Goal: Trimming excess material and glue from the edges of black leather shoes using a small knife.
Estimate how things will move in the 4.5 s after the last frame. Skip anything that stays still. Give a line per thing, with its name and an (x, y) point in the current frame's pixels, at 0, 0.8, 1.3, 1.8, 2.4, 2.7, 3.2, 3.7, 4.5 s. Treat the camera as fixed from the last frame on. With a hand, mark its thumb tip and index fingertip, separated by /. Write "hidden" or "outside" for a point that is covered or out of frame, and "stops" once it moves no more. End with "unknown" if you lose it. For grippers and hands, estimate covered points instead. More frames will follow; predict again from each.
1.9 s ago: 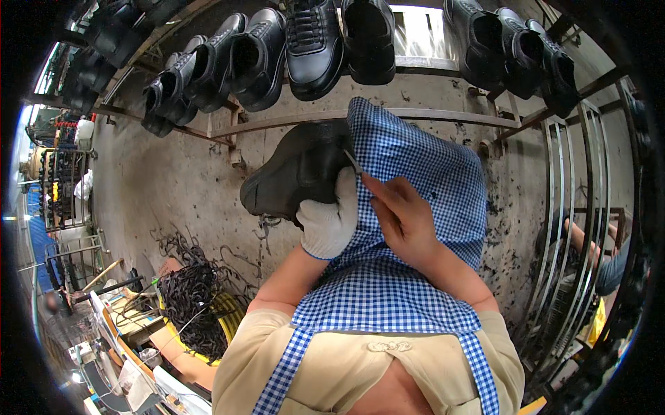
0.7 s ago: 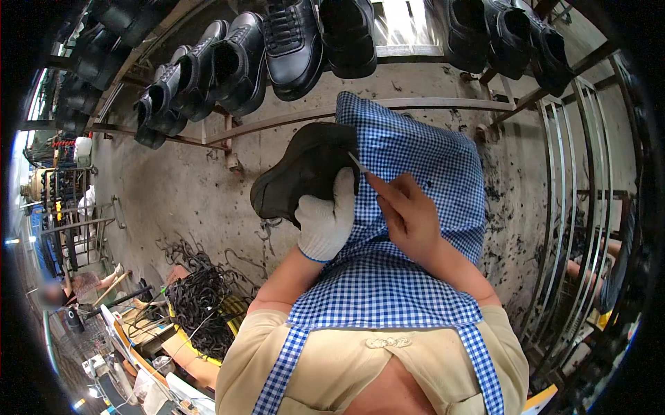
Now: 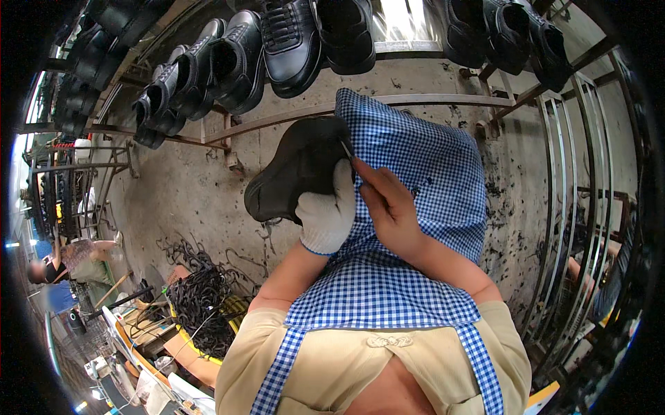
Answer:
small knife: (351, 157) (404, 159) (423, 176) (433, 176) (445, 176) (451, 176) (402, 210) (404, 205) (427, 197)
black leather shoe: (298, 169) (327, 168) (337, 159) (320, 175) (342, 159) (334, 196) (352, 227) (358, 232) (320, 159)
left hand: (345, 164)/(335, 151) (374, 181)/(366, 163) (345, 171)/(344, 161) (391, 232)/(393, 204) (291, 140)/(274, 110) (356, 169)/(333, 114) (394, 210)/(398, 165) (398, 213)/(403, 179) (267, 121)/(279, 99)
right hand: (363, 190)/(356, 160) (387, 155)/(392, 139) (406, 181)/(409, 175) (396, 189)/(383, 167) (432, 188)/(404, 174) (428, 180)/(425, 172) (432, 198)/(426, 188) (424, 209)/(424, 191) (415, 212)/(419, 191)

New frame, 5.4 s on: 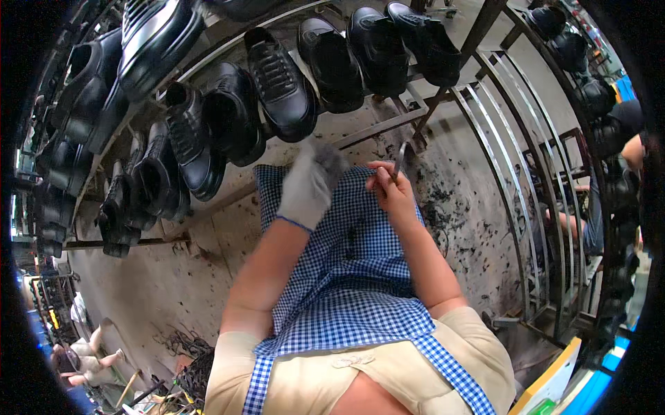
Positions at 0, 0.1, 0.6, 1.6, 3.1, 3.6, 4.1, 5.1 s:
small knife: (398, 166) (395, 174) (391, 194) (374, 257) (324, 200) (311, 193) (333, 154) (398, 179)
black leather shoe: (330, 64) (330, 64) (405, 138) (342, 222) (268, 207) (260, 208) (288, 208) (308, 222)
left hand: (310, 137)/(317, 133) (344, 139)/(339, 125) (412, 175)/(403, 159) (377, 239)/(377, 218) (314, 214)/(312, 192) (310, 206)/(302, 189) (331, 218)/(322, 195) (333, 237)/(331, 215)
right hand: (378, 169)/(365, 164) (382, 167)/(370, 163) (396, 212)/(442, 165) (407, 230)/(391, 218) (351, 236)/(333, 211) (334, 227)/(316, 201) (345, 187)/(339, 155) (380, 181)/(385, 170)

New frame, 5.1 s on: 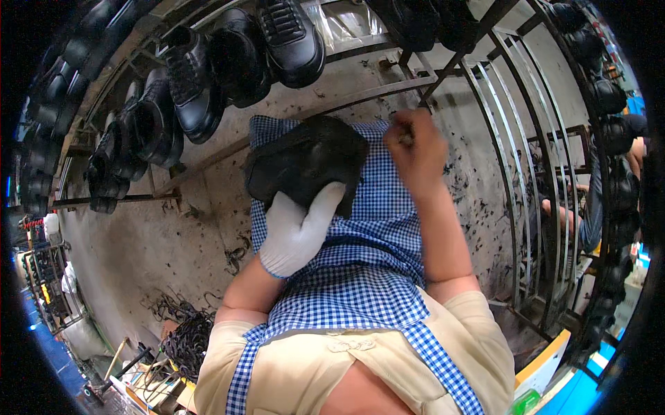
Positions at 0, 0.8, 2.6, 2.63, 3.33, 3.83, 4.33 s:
small knife: (405, 135) (332, 154) (404, 172) (387, 165) (331, 151) (329, 149) (320, 145)
black leather shoe: (308, 166) (278, 149) (317, 163) (317, 164) (275, 150) (271, 149) (263, 150)
left hand: (333, 189)/(331, 166) (315, 167)/(313, 148) (347, 193)/(346, 170) (349, 194)/(348, 171) (312, 168)/(312, 149) (316, 164)/(313, 145) (316, 160)/(309, 137)
right hand: (386, 135)/(393, 123) (358, 192)/(345, 163) (380, 171)/(382, 142) (380, 170)/(382, 142) (359, 190)/(344, 161) (355, 188)/(341, 159) (338, 188)/(328, 153)

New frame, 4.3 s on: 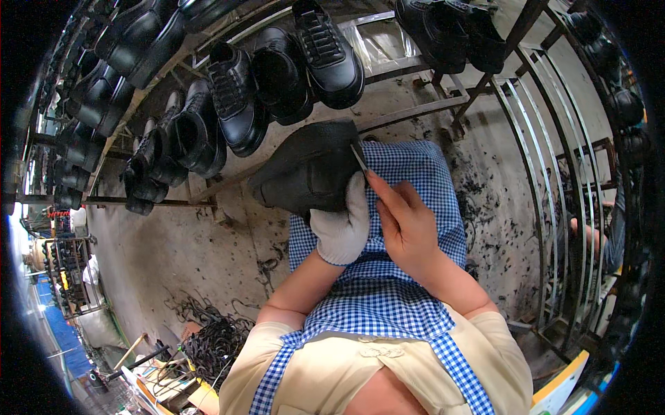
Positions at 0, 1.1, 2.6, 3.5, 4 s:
small knife: (363, 165) (374, 167) (423, 201) (392, 229) (409, 216)
black leather shoe: (309, 167) (322, 166) (355, 217) (351, 252) (355, 251)
left hand: (358, 179)/(352, 157) (358, 182)/(354, 165) (372, 203)/(357, 153) (389, 232)/(380, 198) (393, 239)/(388, 200)
right hand: (378, 205)/(371, 173) (392, 207)/(385, 175) (431, 189)/(424, 178) (415, 227)/(414, 213) (419, 229)/(419, 215)

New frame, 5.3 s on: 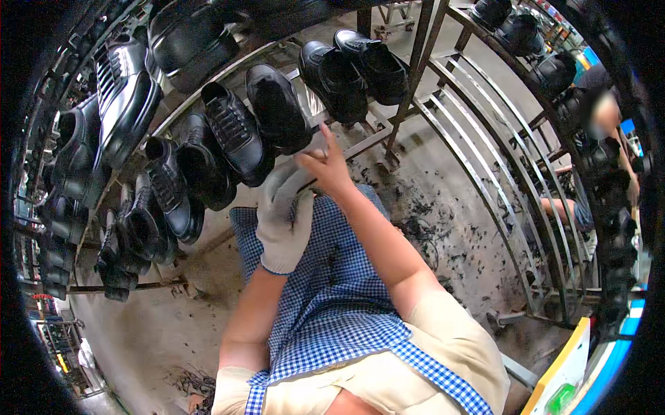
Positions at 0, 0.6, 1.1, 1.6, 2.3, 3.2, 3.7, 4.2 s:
small knife: hidden (433, 199) (450, 246) (401, 268) (408, 270) (409, 257) (406, 253) (421, 236)
black leather shoe: (332, 81) (379, 130) (406, 231) (382, 229) (385, 241) (385, 227) (383, 228) (392, 221)
left hand: (308, 196)/(301, 171) (396, 137)/(385, 124) (407, 231)/(422, 221) (402, 250)/(408, 239) (405, 252)/(406, 249) (403, 242)/(401, 237) (403, 249)/(392, 248) (395, 228)/(403, 221)
right hand: (300, 159)/(317, 130) (402, 207)/(417, 174) (426, 246)/(441, 219) (426, 255)/(422, 239) (428, 254)/(430, 249) (428, 249)/(424, 233) (430, 247)/(431, 236) (435, 257)/(431, 238)

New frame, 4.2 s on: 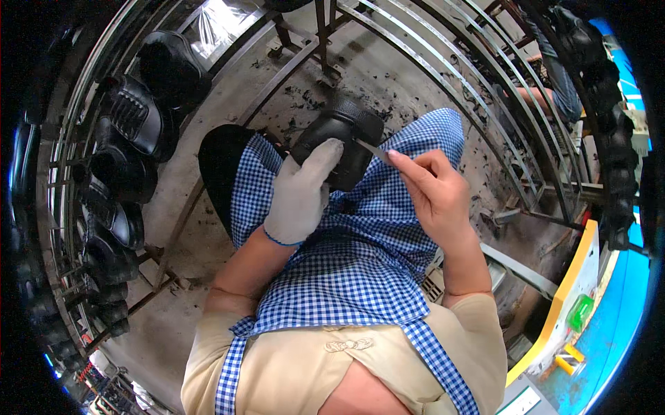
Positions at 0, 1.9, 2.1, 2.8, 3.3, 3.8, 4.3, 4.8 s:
small knife: (378, 153) (395, 197) (377, 210) (388, 215) hidden hidden hidden hidden
black leather shoe: (339, 142) (315, 204) (319, 216) (333, 226) (299, 134) (232, 30) (210, 24) (210, 24)
black leather shoe: (286, 4) (286, 4) (286, 4) (286, 4) (286, 4) (286, 4) outside (340, 98)
left hand: (338, 153)/(349, 139) (346, 186)/(347, 127) (362, 202)/(369, 153) (372, 218)/(381, 174) (258, 82)/(270, 70) (255, 112)/(220, 91) outside (316, 152)/(308, 117)
right hand: (405, 175)/(393, 154) (395, 172)/(387, 153) (411, 191)/(396, 179) (407, 206)/(414, 192) (369, 219)/(372, 156) (260, 82)/(284, 30) (323, 58)/(309, 63) (384, 129)/(344, 127)

